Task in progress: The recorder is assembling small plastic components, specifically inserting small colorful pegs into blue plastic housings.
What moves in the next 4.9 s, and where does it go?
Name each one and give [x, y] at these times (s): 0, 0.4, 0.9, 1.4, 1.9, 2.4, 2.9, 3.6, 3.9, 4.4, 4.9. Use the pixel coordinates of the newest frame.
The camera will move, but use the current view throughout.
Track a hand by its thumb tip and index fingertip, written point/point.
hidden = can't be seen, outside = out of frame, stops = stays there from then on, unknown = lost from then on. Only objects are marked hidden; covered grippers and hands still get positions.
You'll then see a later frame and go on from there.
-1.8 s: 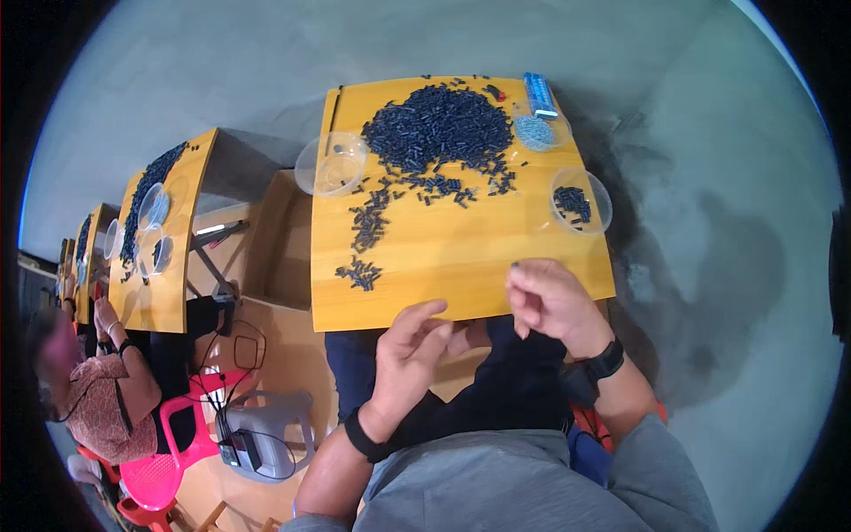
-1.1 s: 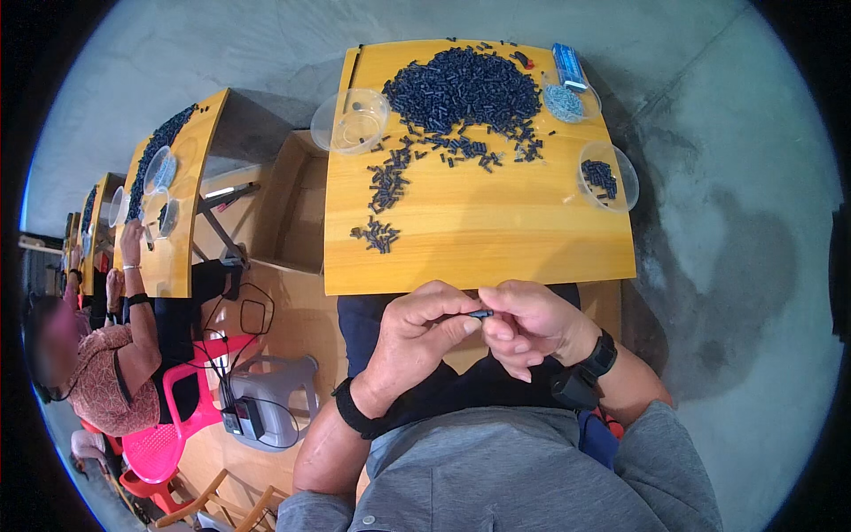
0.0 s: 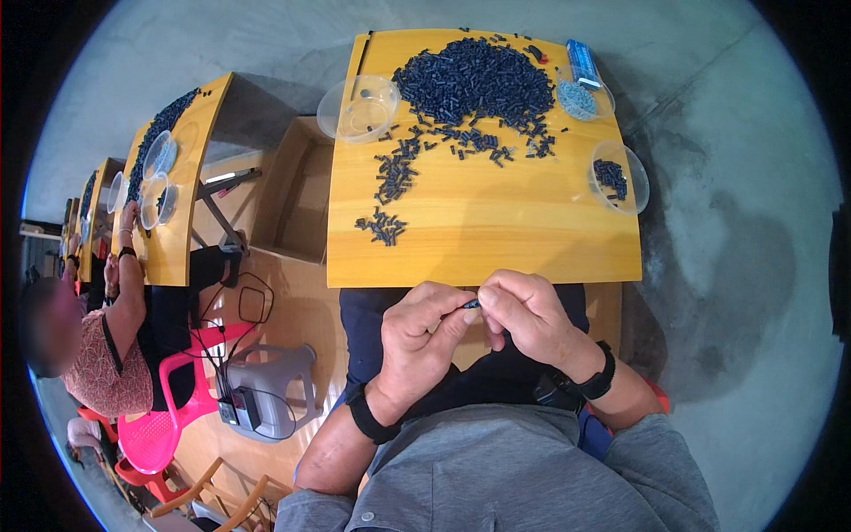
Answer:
dark blue plastic housing: hidden hidden hidden hidden hidden hidden hidden hidden [506, 153] [517, 151] [472, 217]
left hand: [471, 315]/[472, 300] [477, 315]/[477, 300] [482, 319]/[482, 296] [487, 319]/[491, 302] [473, 307]/[477, 293] [453, 299]/[452, 280] [446, 264]/[447, 261] [439, 252]/[439, 251] [437, 249]/[439, 248] [440, 249]/[440, 248] [466, 230]/[463, 214]
right hand: [485, 291]/[486, 317] [485, 293]/[488, 317] [492, 280]/[477, 331] [485, 285]/[472, 329] [498, 258]/[471, 323] [554, 227]/[547, 254] [587, 176]/[593, 179] [520, 155]/[518, 153] [510, 155]/[513, 154] [514, 152]/[519, 154] [479, 219]/[474, 219]

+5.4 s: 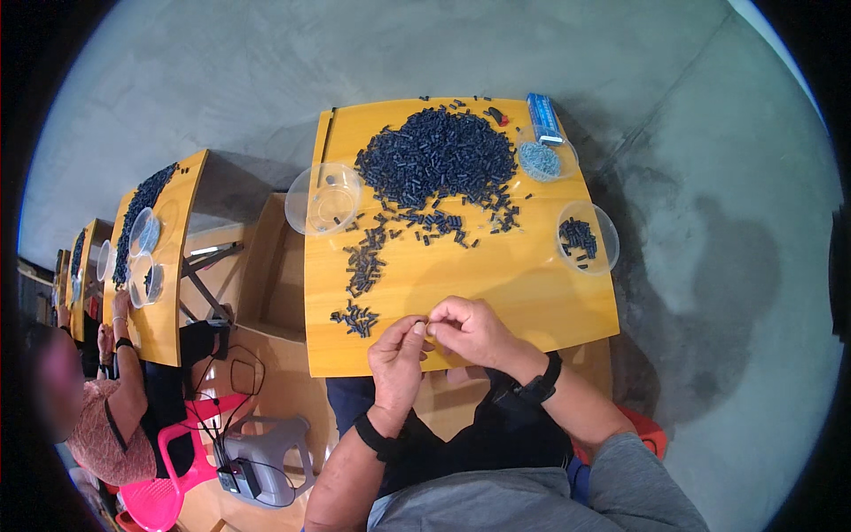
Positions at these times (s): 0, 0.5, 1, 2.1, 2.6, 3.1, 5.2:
dark blue plastic housing: [424, 322] [408, 327] [407, 326] [438, 349] [437, 360] [431, 361] [430, 361]
left hand: [419, 327]/[425, 320] [409, 333]/[411, 328] [407, 333]/[410, 330] [434, 358]/[439, 345] [434, 368]/[440, 356] [432, 365]/[439, 358] [426, 367]/[432, 359]
right hand: [437, 322]/[438, 324] [488, 227]/[491, 228] [494, 229]/[491, 224] [459, 341]/[445, 342] [453, 359]/[442, 361] [443, 362]/[445, 362] [461, 313]/[455, 313]

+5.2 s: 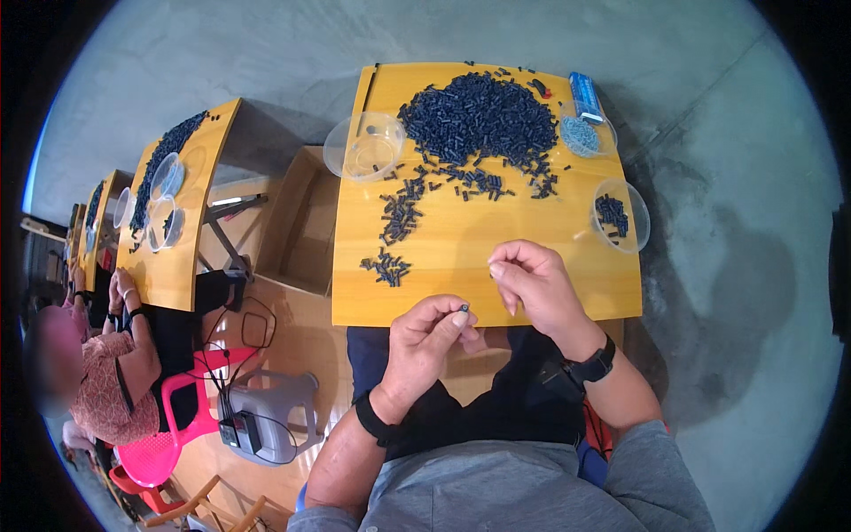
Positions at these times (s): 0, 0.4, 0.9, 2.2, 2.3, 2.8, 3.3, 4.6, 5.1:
dark blue plastic housing: [464, 309] [466, 305] [466, 303] [469, 299] [470, 300] [477, 314] [483, 316] hidden hidden
small light blue peg: hidden [472, 299] [471, 297] hidden hidden hidden [486, 310] hidden hidden
left hand: [460, 315]/[466, 308] [463, 313]/[472, 305] [462, 311]/[468, 303] [464, 307]/[472, 300] [467, 309]/[473, 301] [470, 320]/[482, 316] [475, 322]/[486, 316] [486, 330]/[501, 324] [484, 350]/[495, 341]
right hand: [499, 264]/[493, 263] [483, 294]/[478, 293] [479, 297]/[474, 298] [484, 295]/[478, 287] [482, 299]/[478, 292] [490, 311]/[484, 308] [497, 320]/[490, 317] [481, 297]/[494, 345] [486, 319]/[487, 370]

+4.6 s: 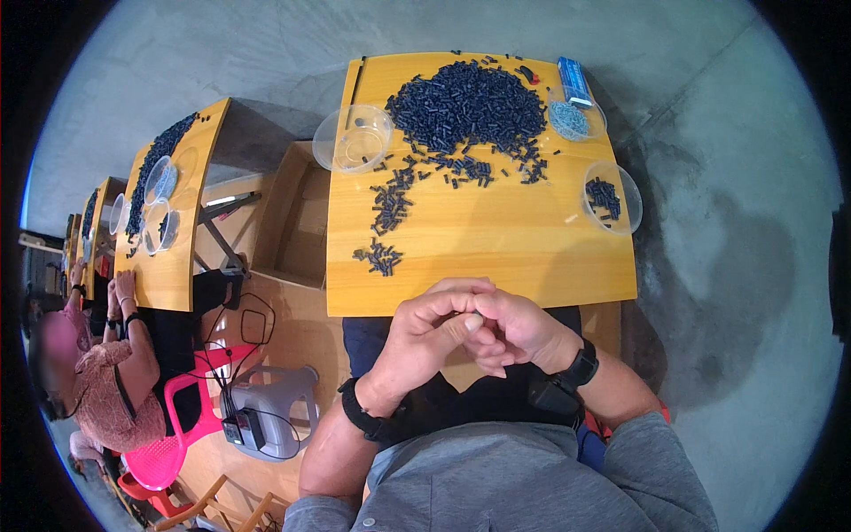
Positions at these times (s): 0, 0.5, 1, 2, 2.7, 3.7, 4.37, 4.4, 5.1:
left hand: [477, 319]/[491, 313] [476, 340]/[486, 330] [476, 348]/[490, 336] [454, 332]/[468, 325] [460, 328]/[470, 323] [438, 318]/[450, 309] [446, 322]/[454, 316] [447, 323]/[456, 317] [449, 328]/[453, 313]
right hand: [470, 287]/[486, 334] [476, 308]/[480, 359] [471, 310]/[488, 363] [468, 291]/[471, 353] [468, 297]/[467, 349] [447, 290]/[454, 343] [455, 314]/[450, 312] [456, 314]/[450, 313] [456, 305]/[447, 310]

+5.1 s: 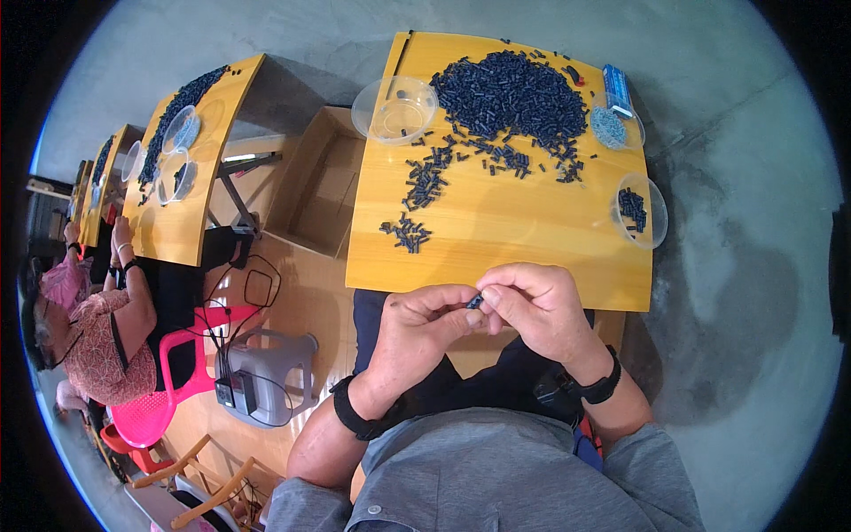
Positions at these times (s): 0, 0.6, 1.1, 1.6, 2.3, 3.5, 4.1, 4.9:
dark blue plastic housing: [475, 302] [474, 302] [475, 299] [477, 300] [483, 320] hidden [503, 318] hidden
small light blue peg: [479, 298] [477, 298] [477, 297] [481, 304] [486, 315] hidden [506, 315] hidden
left hand: [480, 313]/[485, 298] [473, 309]/[485, 303] [477, 314]/[485, 303] [479, 309]/[485, 304] [470, 318]/[489, 314] [483, 319]/[492, 317] [497, 325]/[504, 315] [502, 345]/[518, 330]
right hand: [491, 291]/[480, 295] [486, 286]/[480, 291] [484, 286]/[483, 297] [484, 290]/[483, 297] [493, 297]/[492, 309] [485, 316]/[498, 313] [547, 275]/[511, 321] [505, 309]/[486, 363]

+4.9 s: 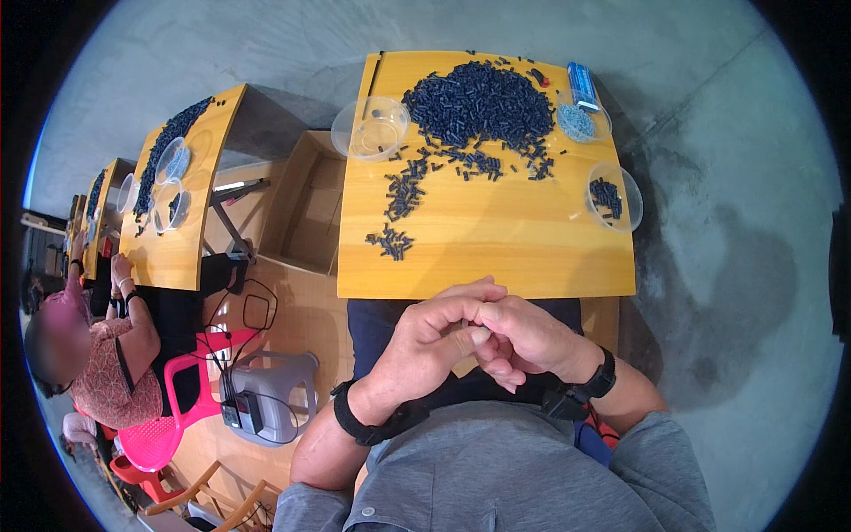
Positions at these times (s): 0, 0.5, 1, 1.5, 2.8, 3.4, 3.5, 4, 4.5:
left hand: [483, 331]/[497, 316] [482, 334]/[498, 315] [460, 319]/[476, 304] [464, 316]/[477, 304] [437, 263]/[441, 268] stops
right hand: [480, 296]/[469, 350] [466, 303]/[497, 348] [455, 295]/[446, 329] [476, 287]/[466, 343] [505, 165]/[506, 165] [502, 169]/[507, 171] [502, 171]/[506, 174] [507, 183]/[513, 184] [517, 194]/[515, 190]

